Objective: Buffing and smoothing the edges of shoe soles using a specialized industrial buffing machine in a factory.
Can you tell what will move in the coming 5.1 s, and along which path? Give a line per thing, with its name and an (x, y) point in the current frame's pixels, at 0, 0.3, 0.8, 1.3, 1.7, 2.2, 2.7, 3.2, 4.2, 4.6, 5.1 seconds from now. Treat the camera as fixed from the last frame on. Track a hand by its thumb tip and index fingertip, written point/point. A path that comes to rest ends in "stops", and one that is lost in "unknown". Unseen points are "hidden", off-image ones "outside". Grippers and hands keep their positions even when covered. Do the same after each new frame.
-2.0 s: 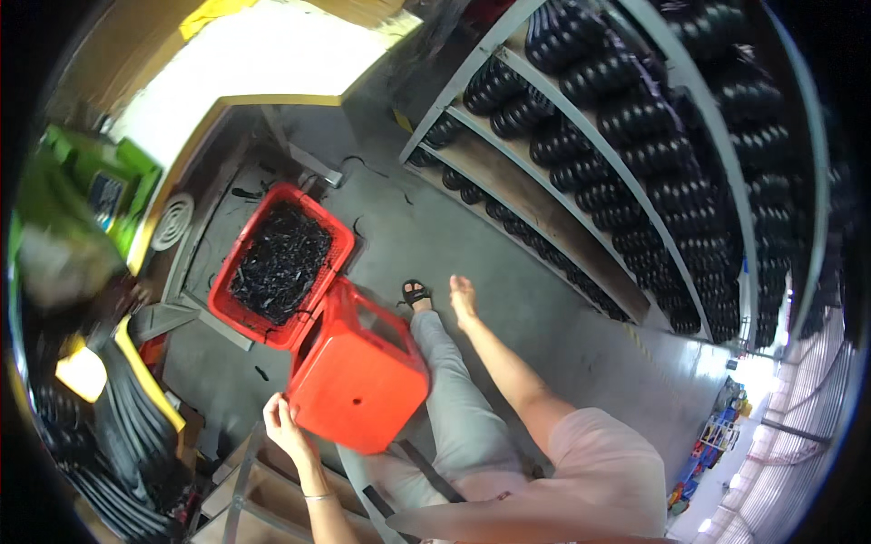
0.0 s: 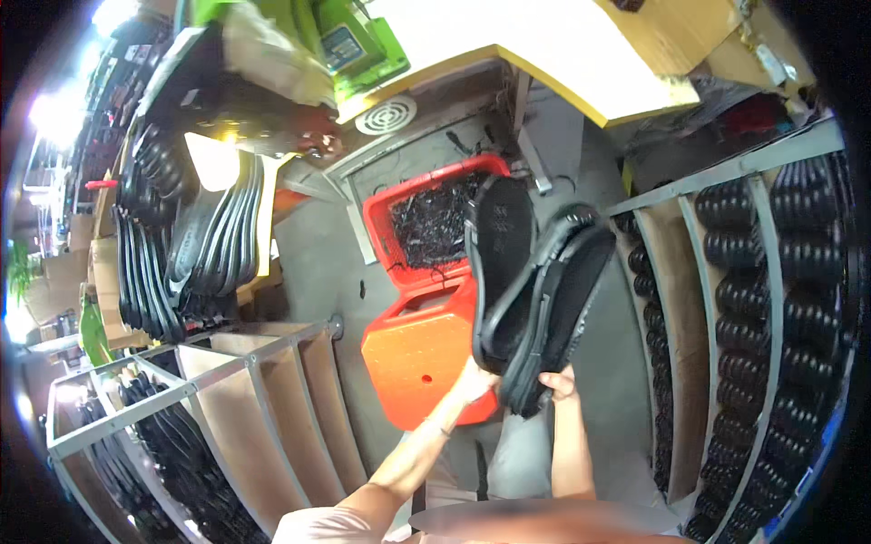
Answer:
red plastic stool: (422, 356) (422, 356) (438, 347) (448, 348) (441, 353) (453, 350) (437, 340) (437, 340) (437, 340) (437, 340) (432, 305)
bunch of black shoe soles: (533, 292) (471, 48) (420, 1) outside stops
left hand: (513, 369)/(510, 335) (476, 166)/(475, 139) (446, 379)/(415, 337) (439, 373)/(410, 333) (420, 366)/(393, 328) (429, 358)/(425, 359) (460, 434)/(458, 433) (511, 390)/(504, 379) (472, 349)/(472, 347) (451, 334)/(448, 333) (316, 283)/(310, 280)
right hand: (551, 379)/(548, 337) (521, 145)/(507, 125) (441, 52)/(437, 5) (601, 181)/(601, 147) (586, 484)/(580, 482) (565, 487)/(558, 483) (576, 433)/(572, 429) (629, 347)/(628, 349) (549, 310)/(547, 306) (485, 281)/(484, 275) (428, 318)/(436, 309)

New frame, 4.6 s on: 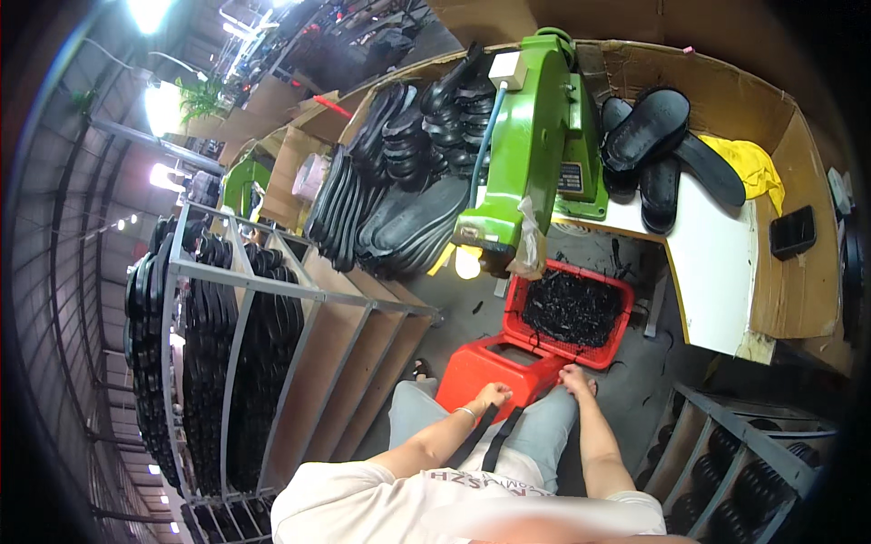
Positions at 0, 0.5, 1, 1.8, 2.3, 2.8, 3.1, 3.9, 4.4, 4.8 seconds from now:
red plastic stool: (493, 377) (513, 362) (523, 358) stops
black shoe sole: (709, 169) (709, 169) (709, 169) (709, 169) (701, 159) (745, 212) (723, 275) (683, 243) stops
black shoe sole: (646, 129) (646, 129) (646, 129) (646, 129) (646, 129) (646, 129) (646, 129) (641, 134) (645, 289) (555, 333)
left hand: (511, 392)/(510, 389) (451, 298)/(448, 291) (455, 278)/(443, 270) (443, 281)/(448, 272) (468, 271)/(473, 268) (493, 314)/(496, 309) (476, 362)/(485, 357) (472, 358)/(471, 357) (499, 342)/(499, 340) (522, 337)/(521, 314)
right hand: (556, 372)/(559, 368) (504, 369)/(513, 367) (510, 368)/(518, 370) (628, 260)/(629, 257) (721, 173)/(723, 179) (784, 204)/(789, 209) (766, 258)/(776, 266) (613, 174)/(620, 164) (671, 335)/(677, 323) (600, 339)/(595, 331)

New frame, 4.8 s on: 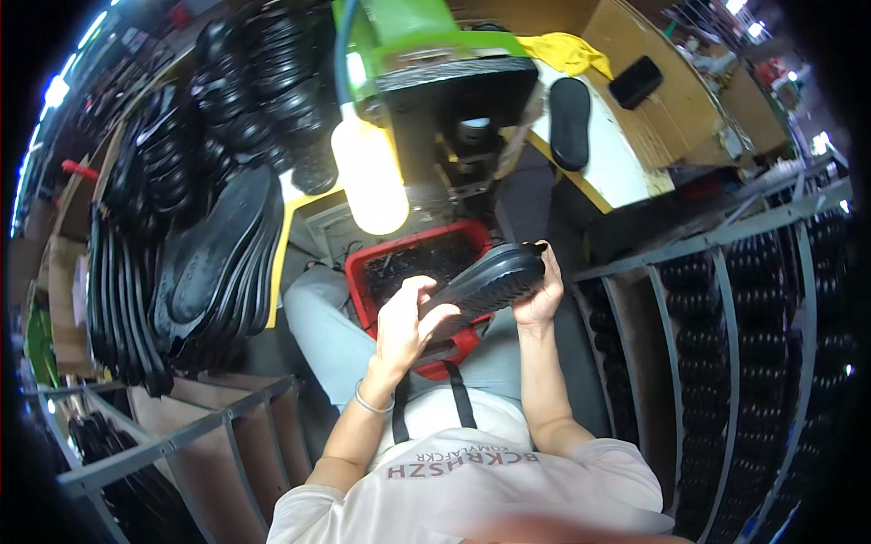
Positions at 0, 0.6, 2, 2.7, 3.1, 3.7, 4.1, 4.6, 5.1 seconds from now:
black shoe sole: (479, 288) (458, 226) (444, 249) (448, 235) (374, 257) (427, 250) (390, 242) (385, 245) (449, 234)
left hand: (455, 314)/(433, 287) (433, 266)/(424, 226) (446, 265)/(419, 241) (383, 270)/(353, 250) (324, 296)/(305, 278) (402, 266)/(391, 252) (425, 252)/(405, 229) (393, 251)/(385, 245) (418, 252)/(409, 233)
right hand: (549, 252)/(538, 247) (515, 231)/(531, 190) (473, 261)/(464, 247) (520, 217)/(545, 197) (445, 235)/(493, 198) (418, 247)/(453, 220) (449, 239)/(481, 211) (435, 245)/(467, 219) (445, 244)/(467, 217)

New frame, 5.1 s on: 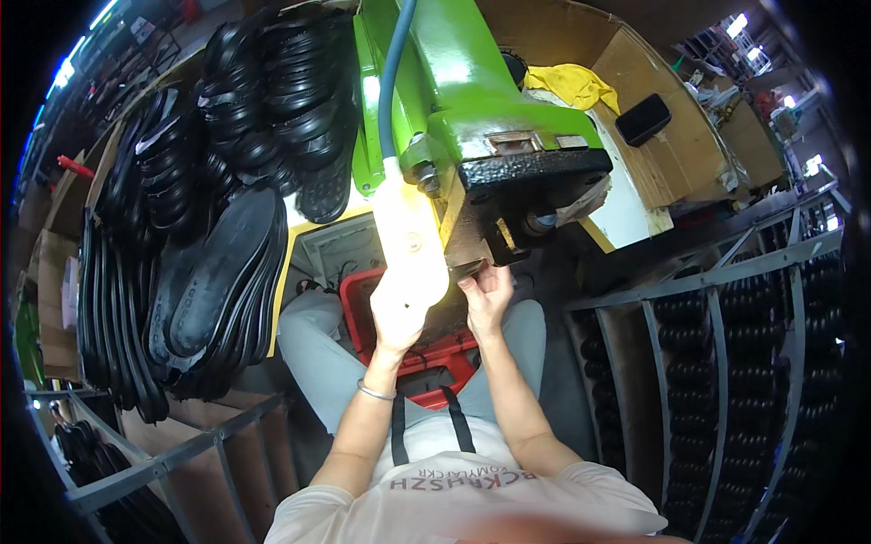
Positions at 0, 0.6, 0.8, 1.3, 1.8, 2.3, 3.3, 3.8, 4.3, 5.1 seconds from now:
black shoe sole: (460, 272) (479, 275) (478, 273) (390, 296) (414, 334) (483, 347) (434, 397) (409, 402) (414, 377) (442, 351)
left hand: (427, 288)/(419, 268) (435, 291)/(416, 272) (409, 290)/(393, 277) (311, 326)/(302, 307) (347, 327)/(342, 274) (430, 310)/(452, 265) (372, 370)/(367, 334) (328, 361)/(328, 356) (335, 343)/(336, 339) (416, 365)/(393, 339)
right hand: (453, 280)/(476, 252) (517, 273)/(539, 256) (524, 272)/(557, 249) (443, 297)/(485, 254) (497, 374)/(489, 365) (531, 404)/(522, 400) (507, 433)/(496, 433) (494, 443)/(493, 402) (495, 407)/(504, 348) (472, 369)/(475, 339)

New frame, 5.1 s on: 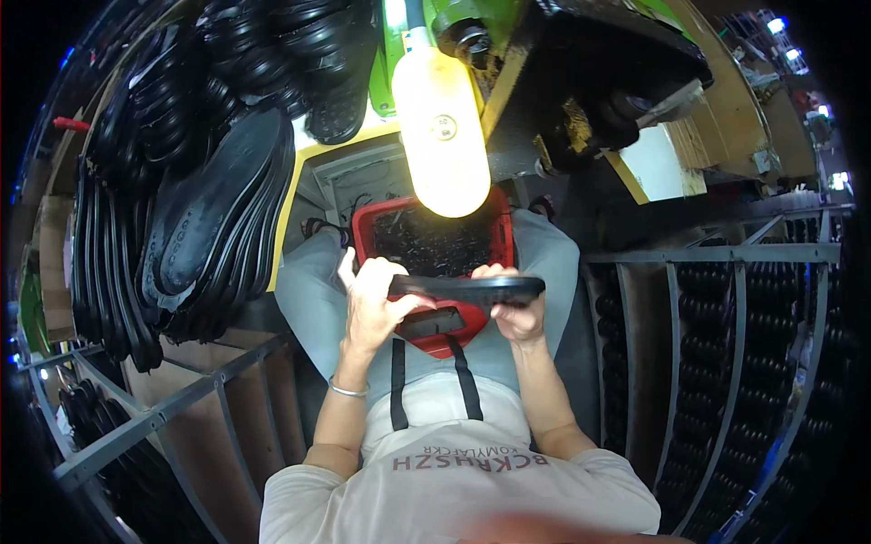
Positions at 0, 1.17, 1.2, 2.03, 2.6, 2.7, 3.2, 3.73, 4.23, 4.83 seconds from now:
black shoe sole: (460, 288) (488, 195) (487, 193) (411, 208) (407, 214) (447, 229) (585, 218) (602, 91) (616, 86) (623, 97)
left hand: (431, 303)/(407, 273) (466, 216)/(438, 185) (468, 215)/(441, 183) (395, 225)/(372, 215) (406, 239)/(386, 226) (426, 241)/(405, 229) (575, 276)/(567, 273) (330, 474)/(344, 453) (273, 382)/(307, 391) (277, 321)/(298, 334)
right hand: (491, 311)/(498, 278) (549, 196)/(567, 175) (551, 195)/(568, 174) (478, 213)/(506, 184) (500, 223)/(528, 190) (507, 230)/(537, 196) (535, 300)/(565, 259) (608, 120)/(620, 116) (576, 120)/(593, 113) (512, 68)/(525, 50)

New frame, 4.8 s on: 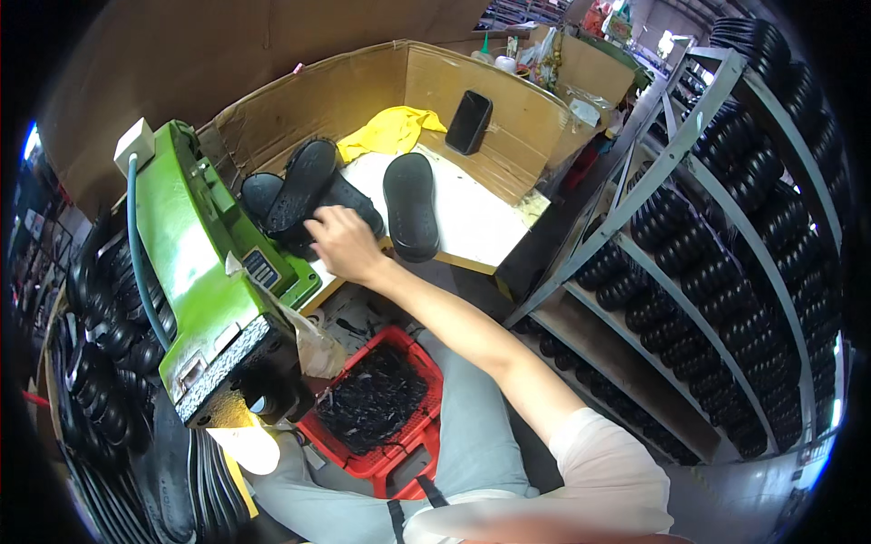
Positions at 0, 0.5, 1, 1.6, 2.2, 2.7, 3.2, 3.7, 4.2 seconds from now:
black shoe sole: (301, 188) (319, 181) (417, 397) (345, 392) (333, 407) (356, 386) (387, 365) (314, 417) (318, 425)
left hand: (257, 539)/(274, 543) (281, 527)/(286, 533) (396, 497)/(371, 485) (345, 422)/(313, 412) (322, 434)/(295, 434) (353, 408)/(324, 398) (364, 401)/(324, 391) (299, 453)/(268, 448) (317, 448)/(299, 440)
right hand: (314, 248)/(313, 227) (320, 234)/(322, 216) (516, 382)/(497, 355) (388, 379)/(400, 326) (359, 401)/(367, 347) (357, 396)/(356, 366) (431, 332)/(449, 309) (378, 370)/(399, 332) (331, 410)/(340, 383)

